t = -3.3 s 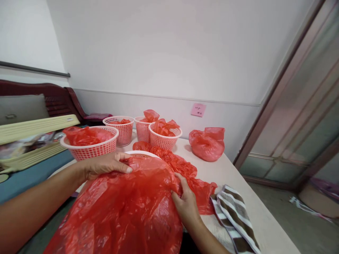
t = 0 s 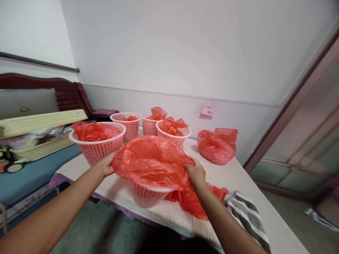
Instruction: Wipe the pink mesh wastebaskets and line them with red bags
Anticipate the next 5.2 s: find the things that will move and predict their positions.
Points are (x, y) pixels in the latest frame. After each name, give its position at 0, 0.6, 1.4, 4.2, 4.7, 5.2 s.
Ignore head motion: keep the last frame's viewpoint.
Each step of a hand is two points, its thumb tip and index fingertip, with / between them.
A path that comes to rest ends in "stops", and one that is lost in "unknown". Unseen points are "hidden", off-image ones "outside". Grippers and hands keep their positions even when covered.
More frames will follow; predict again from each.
pink mesh wastebasket: (149, 182) (146, 182) (149, 182) (162, 191) (151, 171) (148, 175)
red plastic liner bag: (151, 162) (146, 162) (148, 163) (162, 194) (151, 171) (147, 177)
right hand: (186, 165)/(184, 156) (179, 160)/(180, 154) (179, 174)/(178, 174) (181, 153)/(181, 149) (176, 145)/(177, 148) (173, 145)/(177, 148)

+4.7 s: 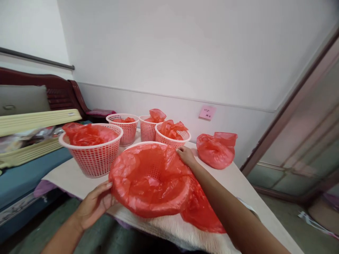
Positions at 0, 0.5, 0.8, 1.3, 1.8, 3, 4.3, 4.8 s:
pink mesh wastebasket: (151, 180) (148, 184) (147, 186) (145, 188) (145, 188) (140, 190) stops
red plastic liner bag: (151, 180) (147, 186) (146, 189) (144, 190) (144, 190) (139, 192) (136, 191) (139, 191)
left hand: (114, 181)/(118, 177) (145, 147)/(142, 147) (150, 153)/(146, 152) (144, 149)/(141, 147) (139, 142)/(139, 143) (136, 141)/(133, 144) (139, 139)/(136, 143) (137, 140)/(135, 141)
right hand: (177, 150)/(178, 153) (174, 150)/(179, 154) (175, 151)/(179, 155) (174, 152)/(178, 155) (173, 151)/(177, 155) (172, 150)/(172, 156) (171, 153)/(171, 149) (175, 155)/(178, 160)

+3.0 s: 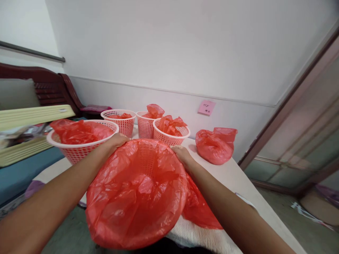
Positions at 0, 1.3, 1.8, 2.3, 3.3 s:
pink mesh wastebasket: (138, 190) (136, 188) (137, 189) (147, 181) (146, 182)
red plastic liner bag: (137, 192) (133, 191) (136, 191) (147, 175) (145, 175)
left hand: (133, 138)/(130, 141) (136, 136)/(132, 141) (134, 137)/(132, 138) (124, 143)/(124, 148) (113, 197)/(111, 190)
right hand: (171, 147)/(171, 153) (170, 150)/(170, 146) (174, 153)/(177, 158) (176, 156)/(179, 159) (182, 179)/(181, 178)

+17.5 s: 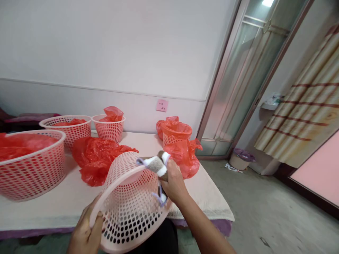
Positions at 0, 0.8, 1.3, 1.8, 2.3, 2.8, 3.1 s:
pink mesh wastebasket: (132, 200) (139, 202) (137, 183) (133, 182) (138, 171) (135, 178) (132, 181)
striped cleaning cloth: (158, 169) (173, 182) (172, 211) (179, 201) (145, 224) (149, 225) (151, 225)
left hand: (102, 212)/(101, 197) (108, 216)/(101, 200) (108, 208)/(105, 199) (98, 208)/(96, 197) (129, 207)/(126, 197) (113, 214)/(111, 205) (136, 223)/(136, 215)
right hand: (164, 175)/(162, 162) (175, 185)/(176, 174) (169, 195)/(170, 192) (174, 190)/(177, 188) (144, 210)/(139, 202) unknown

